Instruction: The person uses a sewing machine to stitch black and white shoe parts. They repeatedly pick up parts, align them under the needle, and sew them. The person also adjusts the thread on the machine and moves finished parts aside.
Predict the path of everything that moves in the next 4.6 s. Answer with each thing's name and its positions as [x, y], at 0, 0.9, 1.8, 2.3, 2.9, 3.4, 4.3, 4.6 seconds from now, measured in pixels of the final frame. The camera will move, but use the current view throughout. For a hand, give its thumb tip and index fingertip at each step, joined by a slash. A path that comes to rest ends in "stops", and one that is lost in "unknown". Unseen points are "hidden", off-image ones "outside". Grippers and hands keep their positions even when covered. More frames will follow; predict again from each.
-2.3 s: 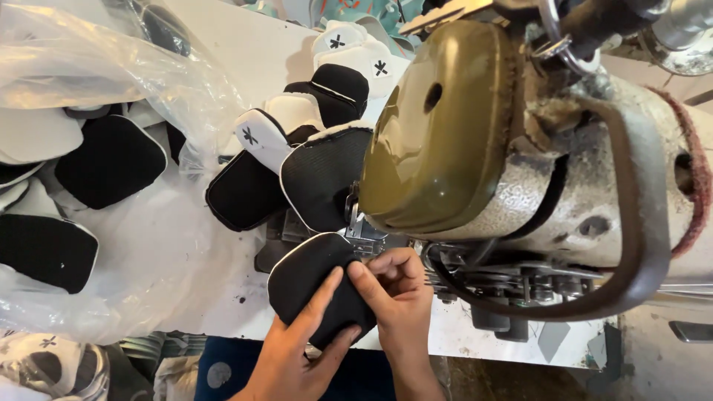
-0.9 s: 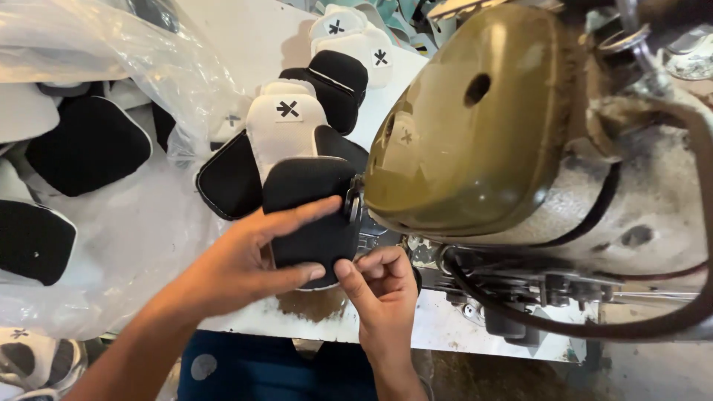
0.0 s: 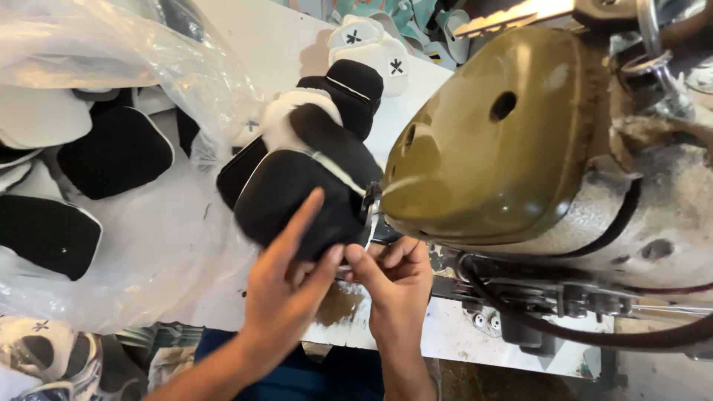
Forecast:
black padded shoe tongue with white edge: [299, 206] [324, 233] [255, 323] stops
black padded shoe tongue with white edge: [116, 153] [116, 153] [116, 153] outside outside outside outside [319, 386]
left hand: [336, 253]/[315, 192] [334, 289]/[328, 257] [166, 266]/[161, 248] [80, 267]/[74, 244] outside/[196, 400] outside outside/[318, 382] [339, 386]/[330, 327]
right hand: [365, 249]/[393, 259] [364, 259]/[390, 273] [508, 384]/[536, 385] outside/[369, 387] outside outside [339, 369]/[336, 346] [348, 304]/[355, 299]

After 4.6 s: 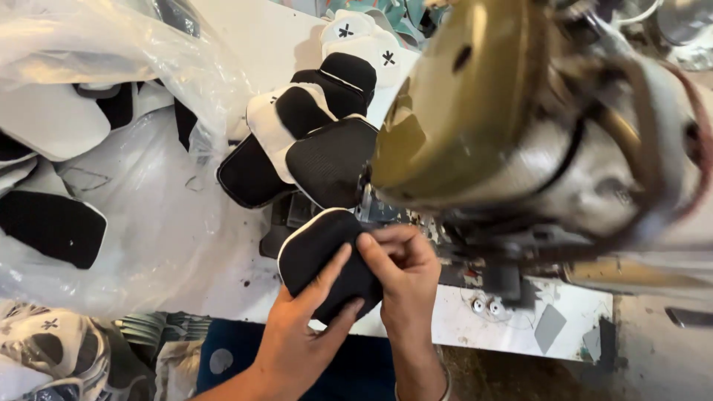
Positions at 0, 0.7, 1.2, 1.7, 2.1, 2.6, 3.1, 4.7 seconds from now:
black padded shoe tongue with white edge: [330, 265] [332, 197] [341, 172] [336, 154] [323, 176] [333, 207] [336, 188] [291, 277]
left hand: [356, 306]/[346, 247] [342, 222]/[352, 166] [347, 198]/[364, 138] [352, 184]/[352, 122] [308, 182]/[301, 159] [346, 254]/[339, 227] [353, 241]/[348, 206] [347, 316]/[344, 318]
right hand: [366, 241]/[372, 237] [371, 211]/[395, 211] [374, 202]/[397, 209] [384, 196]/[400, 213] [371, 210]/[395, 223] [377, 221]/[401, 231] [382, 247]/[403, 246] outside

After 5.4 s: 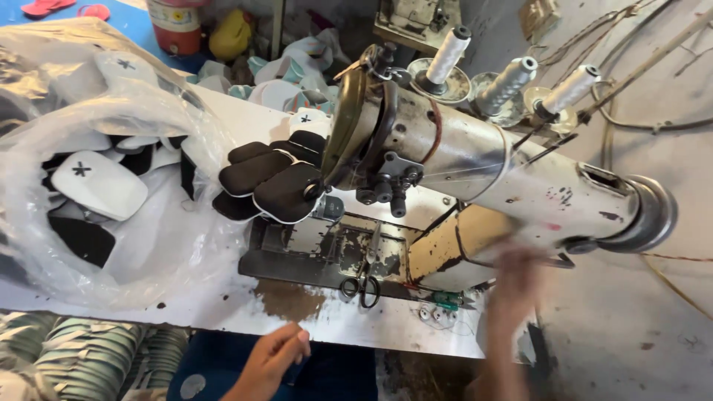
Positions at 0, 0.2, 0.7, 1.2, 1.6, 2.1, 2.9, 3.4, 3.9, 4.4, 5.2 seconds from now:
white sewing thread: [319, 278] [332, 275] [332, 260] [289, 264] [268, 278] [276, 283] [271, 290] [268, 294] [287, 270] [305, 267] [277, 258]
left hand: [302, 335]/[302, 353] [311, 351]/[313, 364] [326, 306]/[332, 275] [248, 324]/[263, 315] [234, 335]/[250, 328] [239, 345]/[253, 342] unknown
right hand: [506, 255]/[504, 249] [318, 322]/[323, 284] [325, 379]/[307, 368] [401, 238]/[404, 225] [396, 197]/[395, 197] [396, 216]/[388, 217] [392, 190]/[392, 185] [400, 195]/[399, 195] [300, 299]/[299, 273] [309, 340]/[302, 339] [405, 195]/[405, 194]

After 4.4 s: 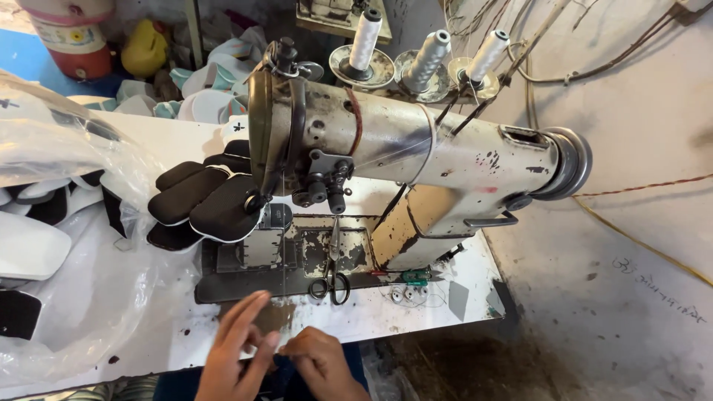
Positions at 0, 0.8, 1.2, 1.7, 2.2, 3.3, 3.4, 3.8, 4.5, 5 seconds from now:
black-handled scissors: [332, 271] [332, 271] [332, 271] [332, 271] [332, 271] [302, 352] [313, 351] [365, 300] [252, 345] [252, 345]
white sewing thread: [284, 273] [256, 266] [258, 268] [276, 292] [301, 266] [298, 263] [301, 262] [320, 268] [342, 309] [365, 305]
left hand: [270, 341]/[262, 305] [244, 340]/[258, 319] [241, 343]/[250, 325] [255, 370]/[271, 348] [269, 324]/[257, 286] [281, 295]/[285, 288] [281, 294]/[287, 289] [288, 297]/[297, 297] [320, 324]/[317, 315] [326, 299]/[324, 286]
right hand: [297, 351]/[289, 351] [385, 180]/[384, 178] [391, 180]/[393, 173] [367, 256]/[342, 258] [307, 338]/[297, 335] [336, 384]/[357, 353] [345, 381]/[364, 361] [393, 325]/[406, 310] [353, 321]/[357, 309] [401, 330]/[406, 321]

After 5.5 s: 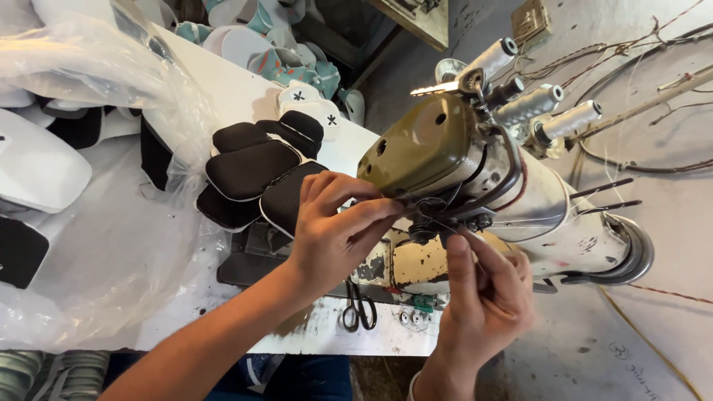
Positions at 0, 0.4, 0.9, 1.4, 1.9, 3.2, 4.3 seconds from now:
white sewing thread: [432, 218] [427, 202] [430, 196] [430, 200] [400, 235] [396, 252] [343, 263]
left hand: [395, 217]/[397, 202] [412, 214]/[408, 194] [402, 213]/[399, 204] [407, 200]/[410, 191] [330, 248]/[337, 231] [409, 245]/[387, 218] [324, 267]/[333, 258]
right hand: [455, 240]/[474, 233] [437, 221]/[457, 209] [440, 219]/[460, 208] [440, 219]/[455, 214] [443, 259]/[465, 248] [296, 311]/[292, 307] [345, 273]/[348, 262]

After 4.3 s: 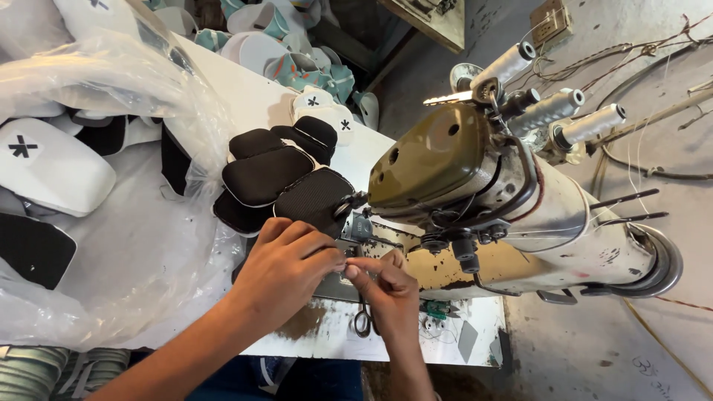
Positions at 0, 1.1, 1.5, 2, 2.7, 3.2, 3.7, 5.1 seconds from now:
white sewing thread: [348, 263] [374, 214] [372, 205] [374, 203] [374, 199] [375, 195] [362, 234] [349, 206]
left hand: [330, 270]/[338, 260] [350, 232]/[345, 216] [352, 209]/[349, 197] [355, 208]/[355, 195] [357, 202]/[356, 191] [362, 200]/[359, 186] [351, 278]/[351, 268] [329, 216]/[327, 197]
right hand: [351, 272]/[352, 261] [390, 229]/[392, 229] [389, 219]/[391, 222] [388, 218]/[394, 213] [388, 213]/[395, 206] [387, 206]/[394, 202] [367, 263]/[363, 252] [353, 216]/[358, 215]

